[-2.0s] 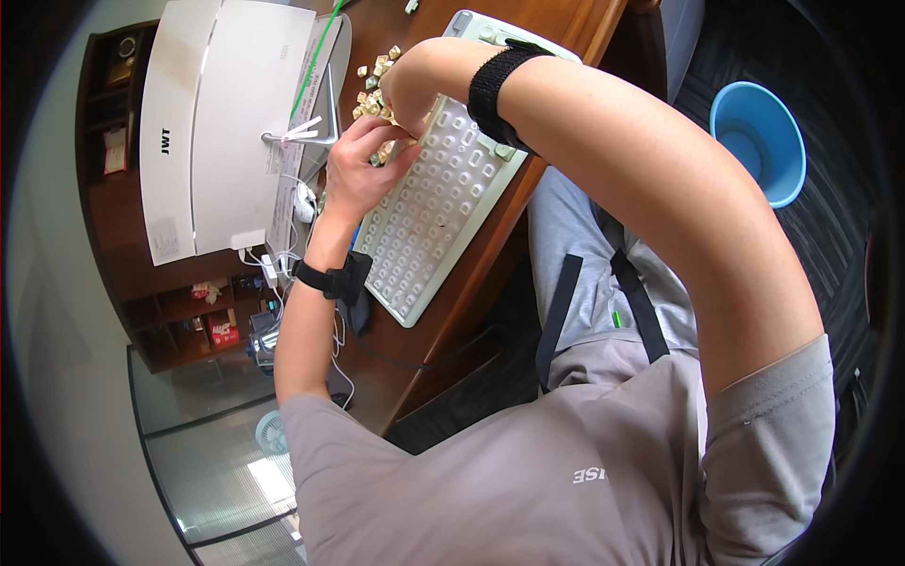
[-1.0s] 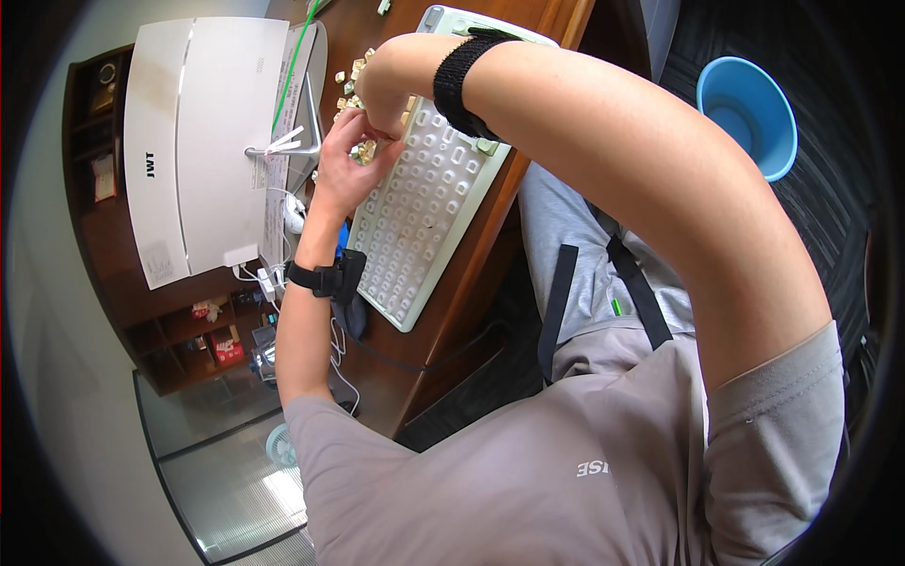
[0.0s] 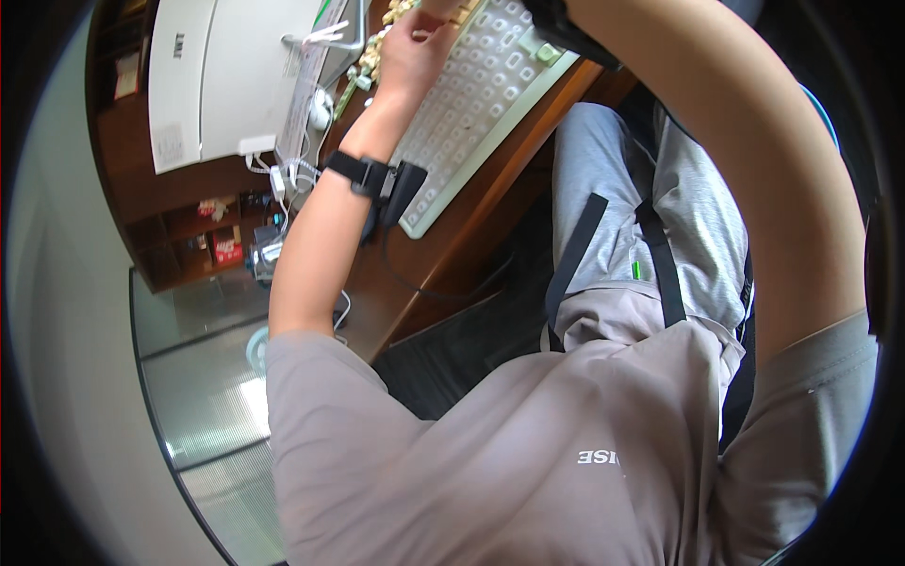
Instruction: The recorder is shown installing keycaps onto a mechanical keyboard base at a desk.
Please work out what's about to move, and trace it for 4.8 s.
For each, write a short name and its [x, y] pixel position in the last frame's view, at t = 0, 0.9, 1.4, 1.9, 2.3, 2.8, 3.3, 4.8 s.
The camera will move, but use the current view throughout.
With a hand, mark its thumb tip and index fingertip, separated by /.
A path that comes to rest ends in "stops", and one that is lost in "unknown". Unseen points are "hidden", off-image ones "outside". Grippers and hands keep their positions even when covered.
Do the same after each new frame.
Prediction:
left hand: [446, 29]/[441, 25] [435, 25]/[432, 10] [429, 37]/[425, 26] [442, 44]/[437, 34] [421, 37]/[417, 31] [437, 43]/[432, 32] [442, 48]/[441, 38] [440, 46]/[447, 39]
right hand: outside outside [419, 23]/[435, 5] [428, 15]/[438, 4] [437, 25]/[443, 12] [446, 27]/[443, 16] [452, 28]/[449, 21] [474, 31]/[459, 19]

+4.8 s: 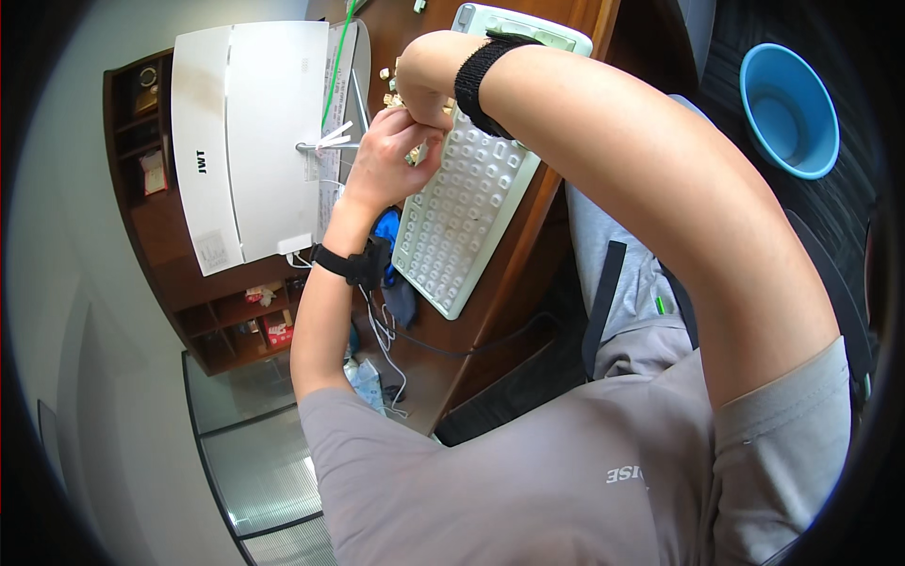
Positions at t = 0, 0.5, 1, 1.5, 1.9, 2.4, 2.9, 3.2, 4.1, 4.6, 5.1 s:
cream yellow keycap: hidden hidden hidden hidden hidden [454, 124] [453, 111] [458, 109] [435, 139] [435, 139] hidden
left hand: [435, 141]/[439, 134] [436, 142]/[439, 134] [429, 144]/[446, 131] [429, 143]/[435, 133] [426, 152]/[429, 137] [403, 148]/[395, 155] [456, 134]/[441, 121] [458, 133]/[449, 118] [395, 137]/[394, 140] [393, 154]/[395, 122] [379, 175]/[374, 129]
right hand: [460, 121]/[445, 107] [459, 119]/[445, 106] [470, 122]/[445, 108] [453, 121]/[432, 101] [463, 119]/[448, 105] [474, 119]/[458, 105] [474, 111]/[469, 98] [478, 102]/[471, 88] [481, 106]/[475, 91] [408, 72]/[424, 85] [370, 107]/[399, 120]

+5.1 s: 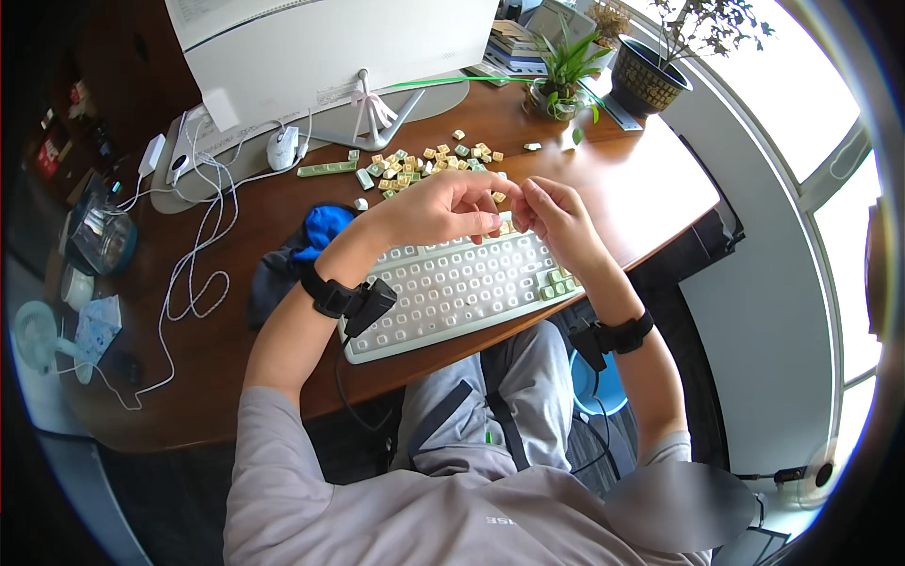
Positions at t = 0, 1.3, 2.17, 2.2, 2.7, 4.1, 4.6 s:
left hand: [496, 224]/[523, 201] [499, 224]/[522, 202] [498, 230]/[519, 208] [497, 230]/[519, 207] [490, 231]/[517, 206] [451, 207]/[469, 187] [458, 215]/[481, 193]
right hand: [524, 183]/[510, 205] [525, 181]/[510, 206] [524, 186]/[511, 209] [523, 186]/[513, 210] [516, 190]/[506, 217] [617, 226]/[600, 248] [609, 257]/[596, 280]

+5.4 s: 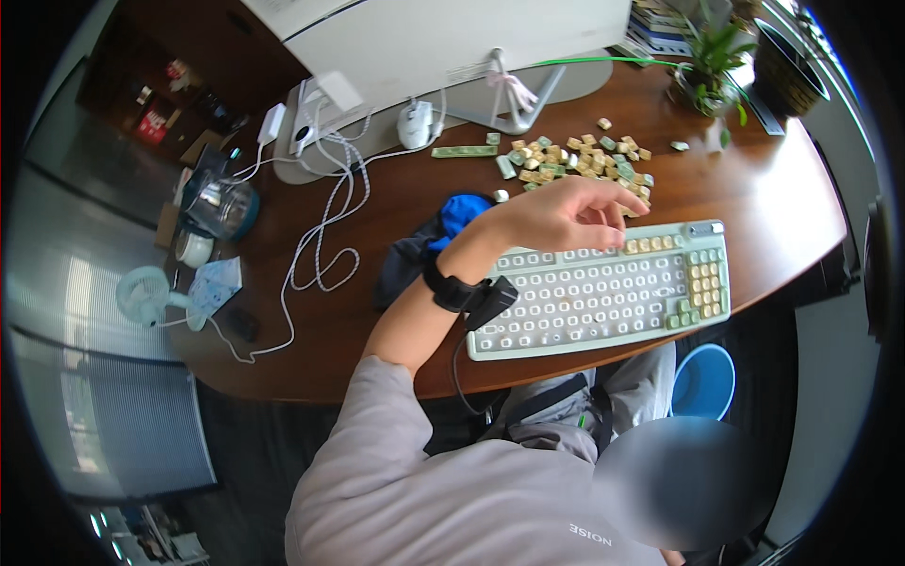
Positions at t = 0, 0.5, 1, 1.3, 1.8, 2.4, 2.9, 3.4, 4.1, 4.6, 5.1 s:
left hand: [617, 241]/[642, 214] [622, 245]/[642, 215] [618, 243]/[639, 215] [619, 242]/[639, 214] [616, 242]/[639, 214] [607, 235]/[624, 211] [599, 255]/[607, 230] [603, 258]/[613, 233] [599, 263]/[612, 234] [609, 249]/[617, 236] [607, 254]/[617, 250]
right hand: [624, 527]/[627, 524] [592, 478]/[594, 481] [597, 490]/[597, 493] [596, 498]/[596, 502] [593, 508]/[593, 511] [633, 526]/[627, 522] [673, 260]/[668, 237] [640, 255]/[634, 241] [639, 241]/[641, 227] [627, 243]/[621, 218] [615, 243]/[611, 220]

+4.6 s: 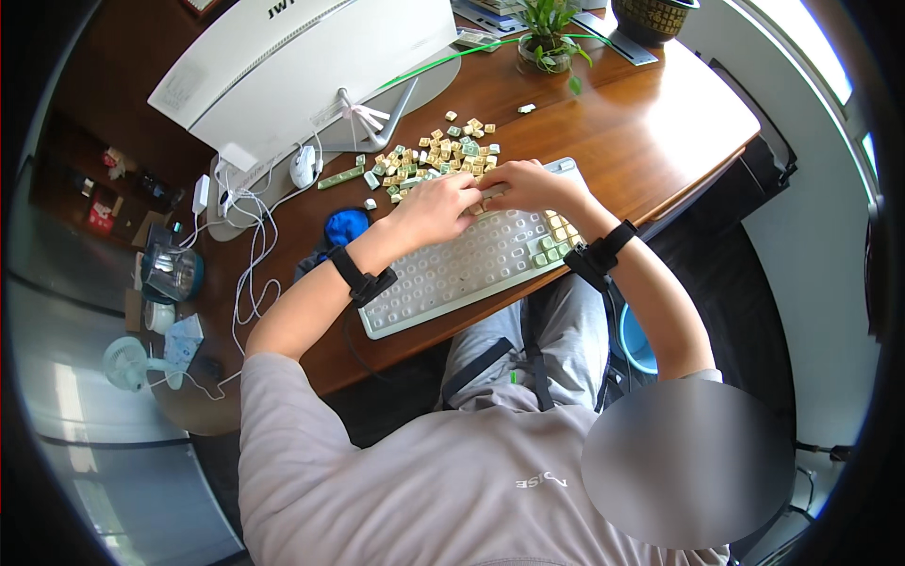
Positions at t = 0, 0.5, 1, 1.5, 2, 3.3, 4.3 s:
left hand: [469, 218]/[474, 205] [464, 222]/[470, 216] [457, 220]/[477, 214] [459, 221]/[480, 213] [464, 215]/[476, 211] [466, 213]/[482, 210] [451, 207]/[442, 201]
right hand: [488, 208]/[481, 190] [477, 212]/[472, 194] [472, 208]/[466, 197] [480, 203]/[468, 203] [479, 199]/[470, 196] [483, 213]/[474, 190] [481, 197]/[485, 190]

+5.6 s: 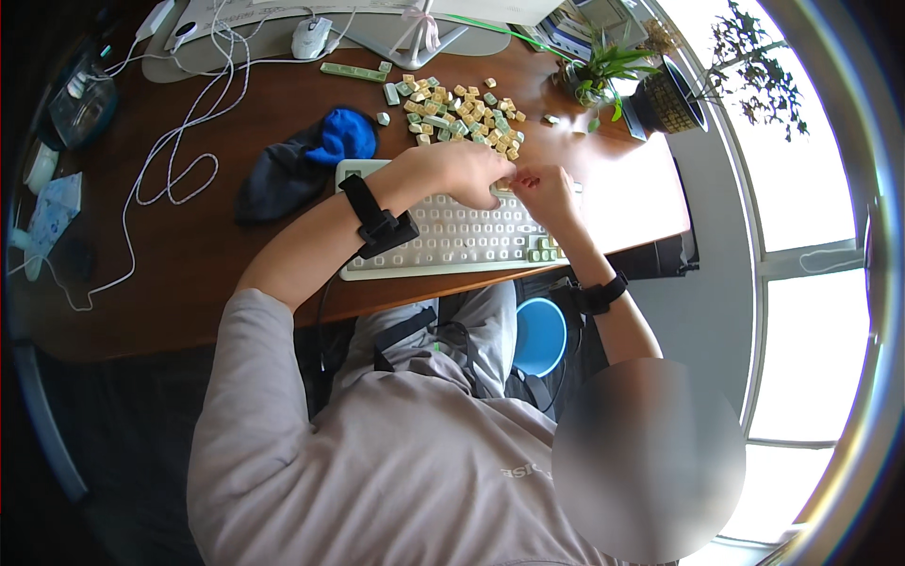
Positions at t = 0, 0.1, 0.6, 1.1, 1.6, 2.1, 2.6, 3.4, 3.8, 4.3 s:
cream yellow keycap: [503, 184] [503, 184] hidden hidden hidden hidden hidden [479, 166] [468, 166] hidden
left hand: [490, 208]/[504, 183] [491, 207]/[504, 181] [492, 191]/[506, 175] [492, 182]/[505, 170] [482, 175]/[502, 162] [481, 168]/[501, 157] [476, 180]/[488, 168] [485, 176]/[490, 169] [479, 176]/[489, 174] [492, 183]/[506, 185]
right hand: [513, 184]/[513, 182] [515, 183]/[511, 180] [507, 180]/[513, 183] [495, 181]/[507, 182] [496, 166]/[504, 169] [493, 166]/[505, 171] [501, 173]/[504, 168] [494, 180]/[493, 175] [486, 180]/[480, 169] [496, 176]/[490, 165]

